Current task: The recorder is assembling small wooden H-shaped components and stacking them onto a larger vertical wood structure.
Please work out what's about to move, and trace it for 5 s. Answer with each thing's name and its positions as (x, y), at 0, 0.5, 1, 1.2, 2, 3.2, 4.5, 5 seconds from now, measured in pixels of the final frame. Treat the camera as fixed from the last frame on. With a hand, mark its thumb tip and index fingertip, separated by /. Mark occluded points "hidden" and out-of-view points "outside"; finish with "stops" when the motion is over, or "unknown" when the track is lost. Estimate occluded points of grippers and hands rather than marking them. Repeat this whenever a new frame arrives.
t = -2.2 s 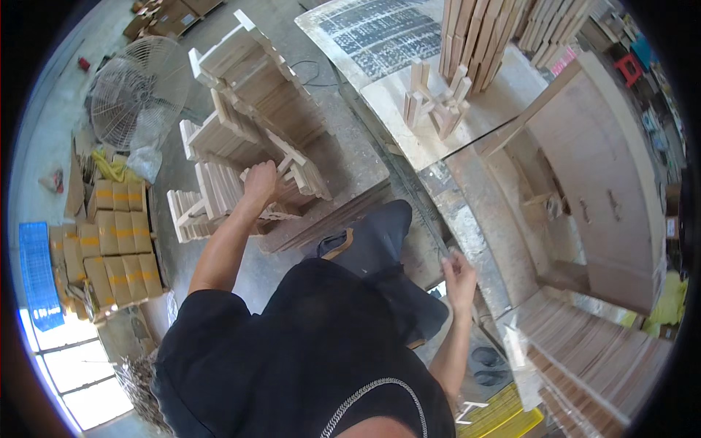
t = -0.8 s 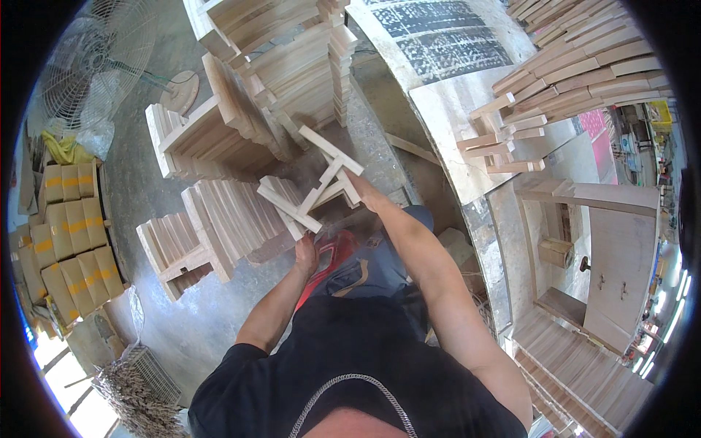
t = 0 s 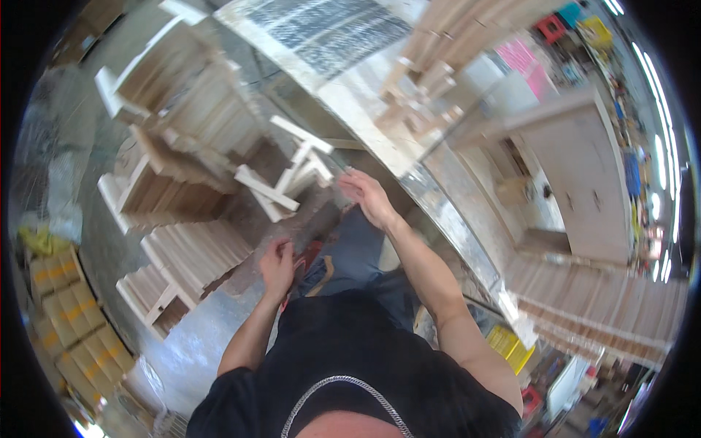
wooden H-shaped piece: hidden (298, 157) (292, 142) (283, 135) (296, 124) (421, 190) (489, 328) (481, 302)
left hand: (290, 244)/(289, 242) (286, 185)/(271, 175) (275, 171)/(267, 160) (265, 156)/(258, 150) (279, 154)/(271, 149) (416, 199)/(418, 189) (468, 329)/(473, 318) (468, 302)/(465, 297)
right hand: (357, 176)/(345, 172) (451, 266)/(442, 258) (480, 299)/(471, 298) (599, 360)/(601, 357) unknown

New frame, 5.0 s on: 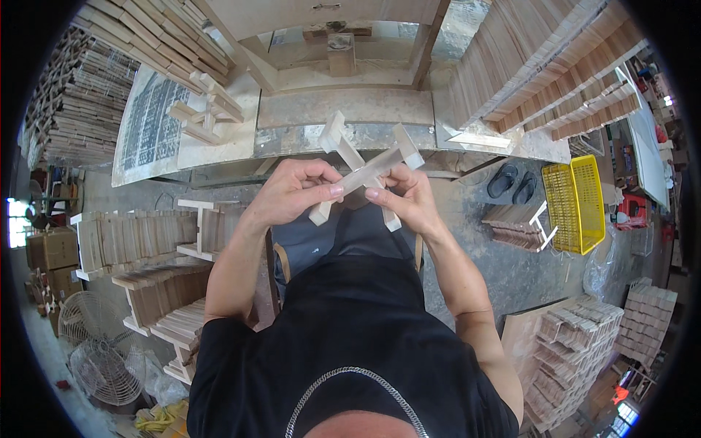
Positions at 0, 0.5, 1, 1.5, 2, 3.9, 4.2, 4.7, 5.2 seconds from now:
wooden H-shaped piece: (367, 173) (340, 150) (355, 143) (343, 143) (317, 112) (333, 45) (323, 51) (323, 77) (255, 131)
wooden H-shaped piece: (353, 159) (335, 142) (347, 136) (340, 136) (313, 107) (351, 46) (340, 48) (328, 75) (266, 126)
left hand: (340, 188)/(343, 186) (325, 164)/(326, 168) (338, 152)/(333, 165) (325, 153)/(335, 156) (297, 140)/(292, 137) (324, 57)/(315, 53) (319, 58)/(313, 54) (306, 90)/(297, 90) (219, 146)/(229, 148)
right hand: (368, 194)/(366, 177) (345, 170)/(353, 166) (355, 167)/(365, 171) (350, 145)/(350, 154) (336, 134)/(339, 132) (360, 61)/(373, 61) (352, 60)/(362, 60) (354, 96)/(368, 91) (313, 143)/(291, 122)

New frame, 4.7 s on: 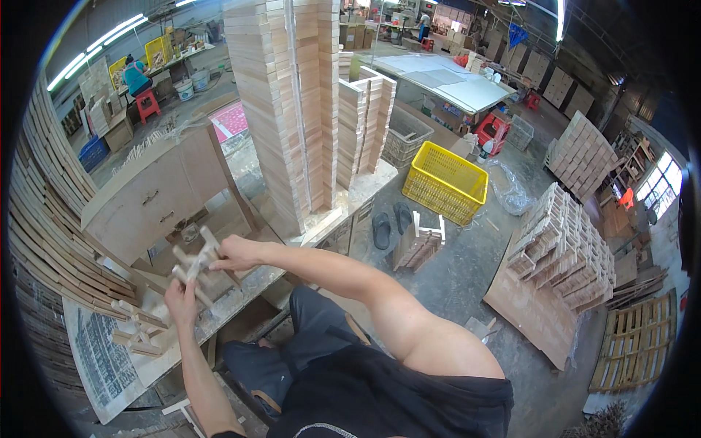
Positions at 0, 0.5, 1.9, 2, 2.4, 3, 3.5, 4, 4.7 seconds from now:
wooden H-shaped piece: (195, 266) (177, 326) (134, 330) stops
wooden H-shaped piece: (197, 263) (181, 319) (132, 322) stops
wooden H-shaped piece: hidden hidden hidden hidden hidden hidden (189, 417) (194, 421) (239, 348)
wooden H-shaped piece: hidden hidden hidden hidden hidden hidden outside (466, 77) (259, 325)
left hand: (191, 281)/(186, 285) (162, 350)/(169, 349) (160, 351)/(149, 352) (160, 348)/(146, 350) (158, 343)/(147, 351) (163, 362)/(144, 362) (196, 430)/(182, 431) (202, 429)/(199, 431) (248, 371)/(240, 363)
right hand: (220, 266)/(227, 257) (213, 312)/(191, 306) (134, 305)/(146, 302) (132, 297)/(152, 301) (128, 300)/(146, 307) (299, 13)/outside outside (460, 103)/(459, 94) (258, 325)/(253, 323)

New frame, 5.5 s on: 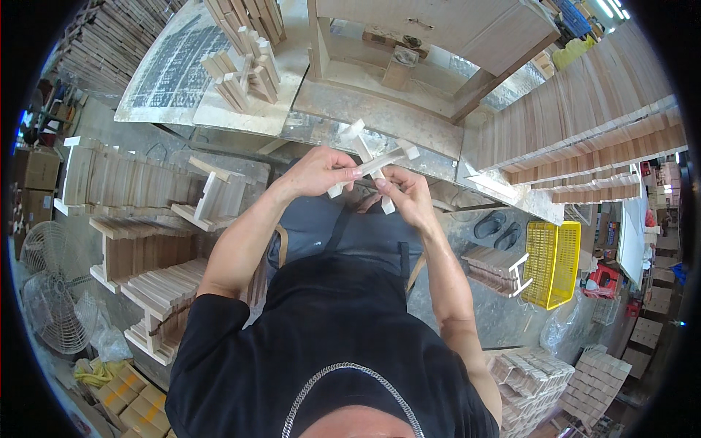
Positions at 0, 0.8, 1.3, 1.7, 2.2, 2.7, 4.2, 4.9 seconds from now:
wooden H-shaped piece: (375, 165) (379, 126) (398, 69) (396, 57) (392, 60) (393, 72) (234, 71) (244, 66)
wooden H-shaped piece: (365, 153) (371, 115) (406, 76) (418, 66) (415, 70) (399, 78) (241, 67) (249, 60)
left hand: (360, 174)/(355, 182) (362, 133)/(359, 143) (379, 84)/(367, 83) (389, 64)/(377, 61) (384, 68)/(372, 64) (372, 80)/(361, 79) (260, 107)/(224, 89) (260, 97)/(231, 89)
right hand: (378, 181)/(375, 175) (386, 141)/(379, 142) (413, 92)/(416, 93) (415, 79)/(427, 83) (411, 83)/(423, 88) (408, 110)/(418, 107) (263, 33)/(280, 47) (272, 43)/(286, 41)

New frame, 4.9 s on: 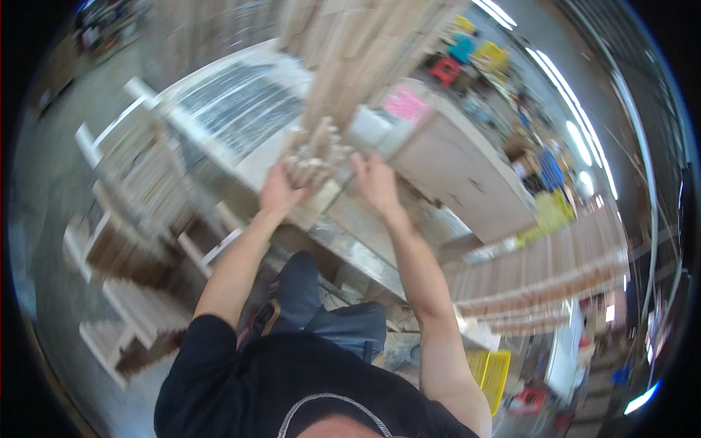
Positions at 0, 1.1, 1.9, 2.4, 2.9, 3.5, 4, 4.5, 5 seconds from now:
wooden H-shaped piece: (219, 245) (223, 240) (223, 218) (400, 322) (402, 296) (398, 275) (421, 220) (422, 208) (416, 207)
wooden H-shaped piece: hidden hidden (566, 389) (399, 292) (390, 288) (391, 265) (421, 225) (427, 219) (425, 218)
left hand: (307, 188)/(285, 165) (211, 252)/(209, 248) (209, 234)/(203, 226) (369, 329)/(372, 317) (383, 302)/(380, 299) (383, 275)/(380, 277) (406, 227)/(397, 222) (412, 212)/(403, 208) (411, 210)/(402, 204)

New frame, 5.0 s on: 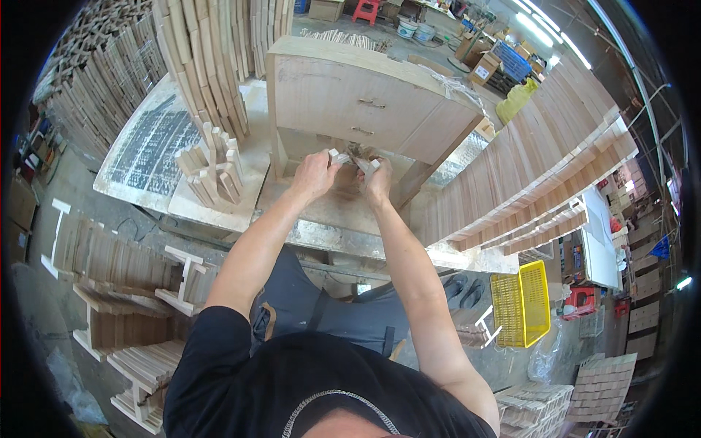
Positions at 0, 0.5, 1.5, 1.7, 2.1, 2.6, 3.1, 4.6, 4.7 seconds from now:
wooden H-shaped piece: (343, 158) (344, 157) (345, 157) (350, 168) (342, 232) (346, 253) (337, 253) (340, 265) (341, 264)
wooden H-shaped piece: (363, 164) (363, 163) (363, 163) (358, 175) (340, 232) (347, 255) (338, 254) (342, 262) (342, 263)
left hand: (337, 164)/(327, 162) (336, 165)/(327, 162) (338, 164)/(326, 161) (335, 181)/(322, 177) (309, 257)/(310, 244) (314, 276)/(316, 263) (316, 279)/(318, 258) (330, 287)/(329, 266) (331, 287)/(330, 266)
right hand: (376, 158)/(367, 158) (382, 156)/(366, 160) (365, 173)/(372, 173) (366, 191)/(372, 191) (357, 265)/(365, 246) (360, 283)/(368, 264) (354, 286)/(359, 266) (358, 291)/(361, 274) (360, 291)/(362, 274)

